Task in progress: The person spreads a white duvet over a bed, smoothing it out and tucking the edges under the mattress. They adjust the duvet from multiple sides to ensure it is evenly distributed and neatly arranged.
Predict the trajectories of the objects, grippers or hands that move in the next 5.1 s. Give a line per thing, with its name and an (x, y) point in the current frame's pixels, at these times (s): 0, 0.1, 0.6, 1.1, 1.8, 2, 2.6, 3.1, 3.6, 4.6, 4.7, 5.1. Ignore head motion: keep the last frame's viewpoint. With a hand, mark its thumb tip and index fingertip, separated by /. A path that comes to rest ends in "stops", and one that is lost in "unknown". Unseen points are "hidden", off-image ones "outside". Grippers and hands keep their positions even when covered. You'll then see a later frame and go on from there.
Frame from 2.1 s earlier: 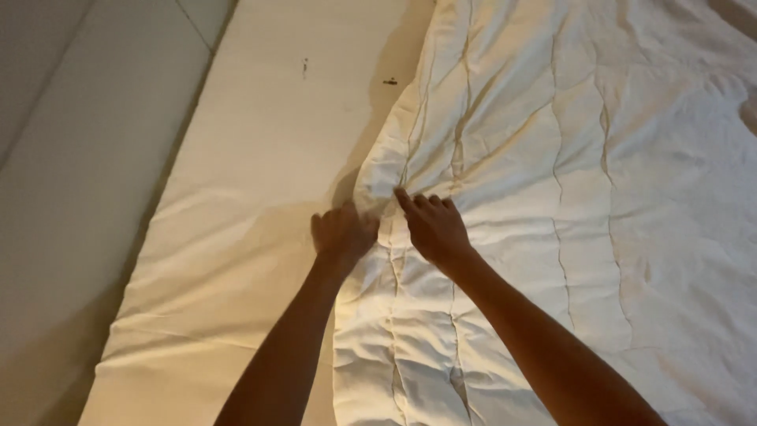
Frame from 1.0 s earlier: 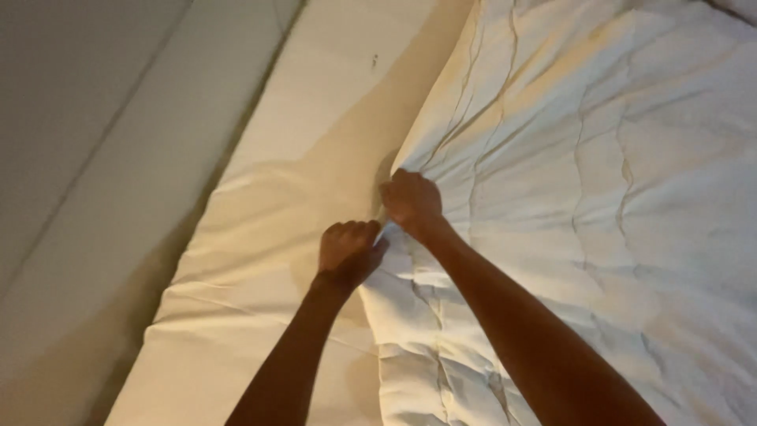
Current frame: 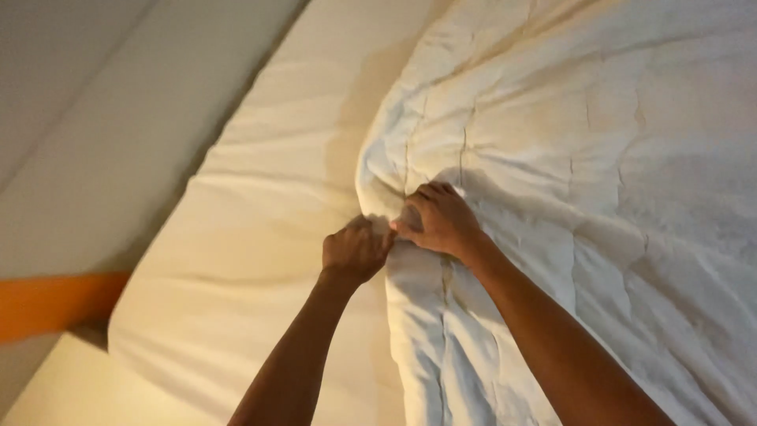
white quilted duvet: (591, 189) (591, 194) (617, 225) (568, 272) (525, 307) (548, 342) (635, 378) (645, 352) (691, 388) (636, 363) (656, 380) (670, 379)
left hand: (395, 230)/(369, 241) (406, 252)/(378, 232) (341, 291)/(340, 290) (283, 335)/(267, 323) outside/(310, 421) outside/(264, 413) outside outside outside outside outside outside
right hand: (394, 229)/(410, 207) (401, 232)/(411, 207) (413, 240)/(419, 233) (352, 328)/(350, 313) (322, 410)/(316, 405) (304, 421)/(304, 405) outside outside outside outside outside outside

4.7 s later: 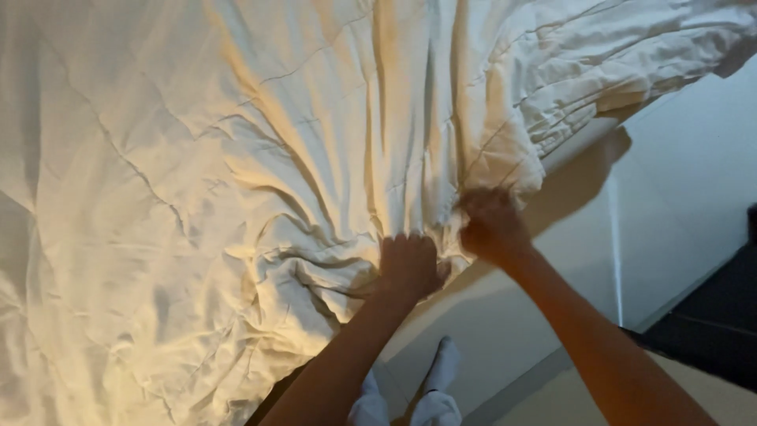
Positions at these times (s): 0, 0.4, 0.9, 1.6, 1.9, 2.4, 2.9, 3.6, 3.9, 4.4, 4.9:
white quilted duvet: (290, 136) (308, 131) (307, 135) (367, 138) (360, 153) (386, 142) (400, 153) (351, 173) (288, 157) (248, 153) (190, 163)
left hand: (448, 267)/(423, 257) (470, 246)/(455, 217) (442, 283)/(443, 254) (504, 253)/(505, 233) (502, 279)/(498, 268) (534, 279)/(543, 252) (527, 271)/(525, 267) (473, 337)/(464, 317) (331, 375)/(315, 324) (296, 335)/(294, 324) (170, 372)/(164, 342)
right hand: (469, 232)/(463, 211) (516, 183)/(526, 188) (506, 225)/(529, 227) (565, 220)/(563, 212) (564, 247)/(561, 248) (610, 222)/(593, 195) (614, 241)/(609, 236) (533, 282)/(527, 260) (441, 310)/(421, 268) (462, 254)/(465, 251) (236, 375)/(227, 329)

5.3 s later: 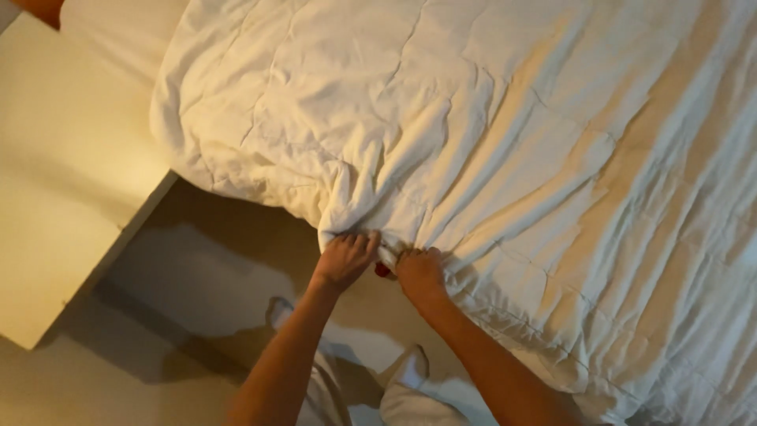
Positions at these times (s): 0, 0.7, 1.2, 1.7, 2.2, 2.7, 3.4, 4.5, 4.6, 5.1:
white quilted duvet: (509, 142) (478, 133) (474, 117) (434, 100) (426, 92) (404, 87) (400, 119) (412, 100) (412, 109) (429, 110)
left hand: (368, 256)/(373, 233) (304, 220)/(308, 194) (286, 218)/(284, 214) (210, 197)/(188, 166) (150, 188)/(146, 181) (140, 176)/(119, 153) (180, 159)/(149, 131) (133, 177)/(135, 162) (137, 184)/(137, 167) (162, 228)/(156, 214)
right hand: (406, 269)/(411, 261) (340, 247)/(340, 206) (329, 238)/(336, 232) (273, 213)/(285, 192) (264, 206)/(273, 169) (245, 195)/(255, 172) (251, 142)/(239, 130) (215, 66)/(204, 53) (219, 76)/(206, 59) (267, 106)/(259, 94)

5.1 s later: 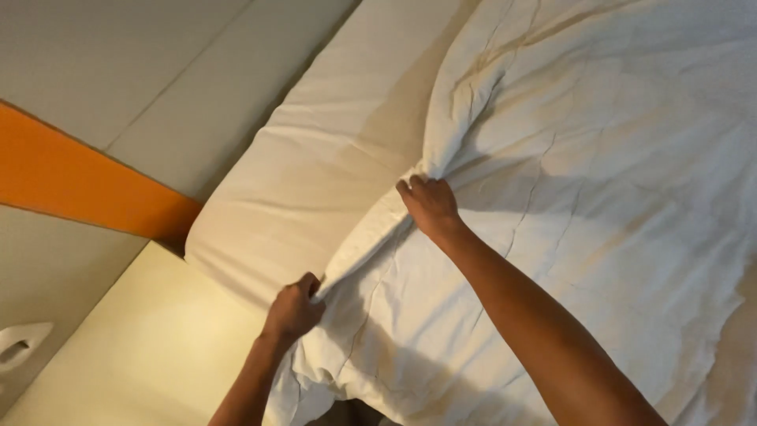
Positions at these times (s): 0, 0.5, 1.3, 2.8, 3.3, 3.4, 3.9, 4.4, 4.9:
white quilted duvet: (580, 207) (662, 234) outside outside (667, 234) (660, 232) (625, 231) (623, 242) (649, 225)
left hand: (319, 298)/(313, 284) (321, 353)/(307, 342) outside (449, 378)/(425, 356) (447, 331)/(434, 323) (437, 326)/(428, 323) (389, 308)/(386, 310) (370, 299)/(368, 294) (417, 254)/(409, 257)
right hand: (414, 195)/(408, 185) (473, 213)/(467, 202) (644, 271)/(638, 261) (575, 310)/(564, 288) (472, 275)/(460, 265) (467, 274)/(465, 270) (440, 258)/(435, 256) (421, 246)/(415, 242) (469, 211)/(463, 207)

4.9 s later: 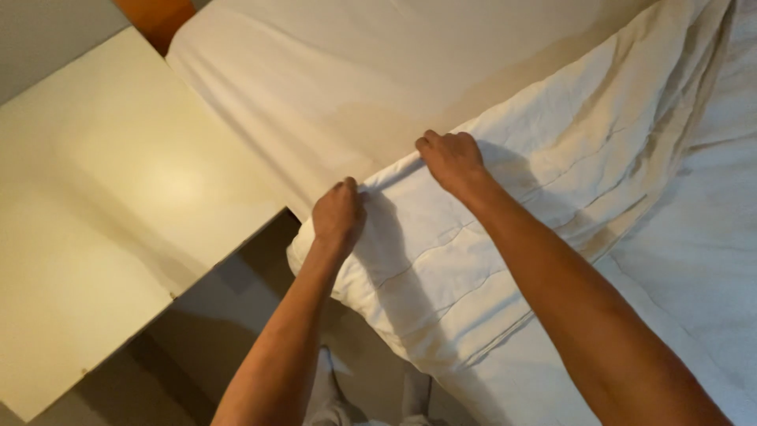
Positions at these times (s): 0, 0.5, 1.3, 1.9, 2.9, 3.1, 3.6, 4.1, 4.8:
white quilted duvet: (615, 213) (636, 240) (745, 280) stops
left hand: (361, 194)/(351, 195) (311, 230)/(296, 216) (528, 390)/(522, 329) outside outside outside outside outside outside
right hand: (431, 160)/(426, 154) (406, 190)/(392, 170) (625, 354)/(636, 304) outside outside outside outside outside outside

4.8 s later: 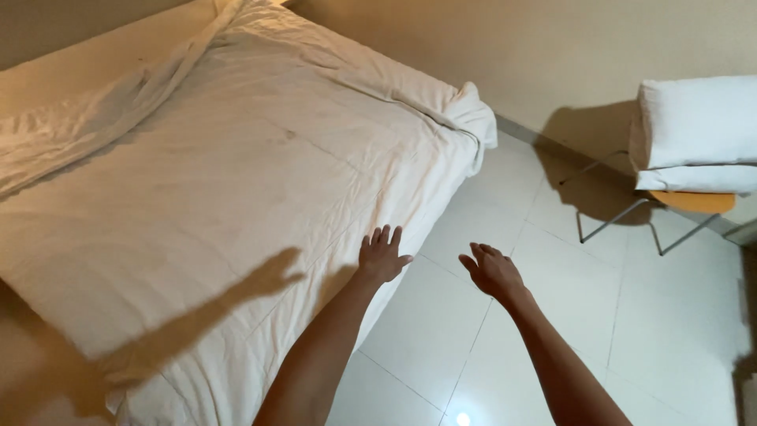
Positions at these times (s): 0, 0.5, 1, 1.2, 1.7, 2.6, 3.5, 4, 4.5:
white quilted duvet: (231, 178) (231, 178) (231, 178) (231, 178) (231, 178) (205, 270) (165, 273) (174, 284) (171, 284)
left hand: (411, 258)/(397, 227) (378, 287)/(361, 256) (349, 309)/(339, 275) (324, 324)/(314, 288) outside/(260, 393) outside outside outside/(133, 401) (99, 407)/(102, 398)
right hand: (462, 259)/(473, 247) (432, 271)/(440, 260) (393, 291)/(404, 274) (368, 314)/(380, 293) (294, 420)/(297, 386) outside outside outside outside

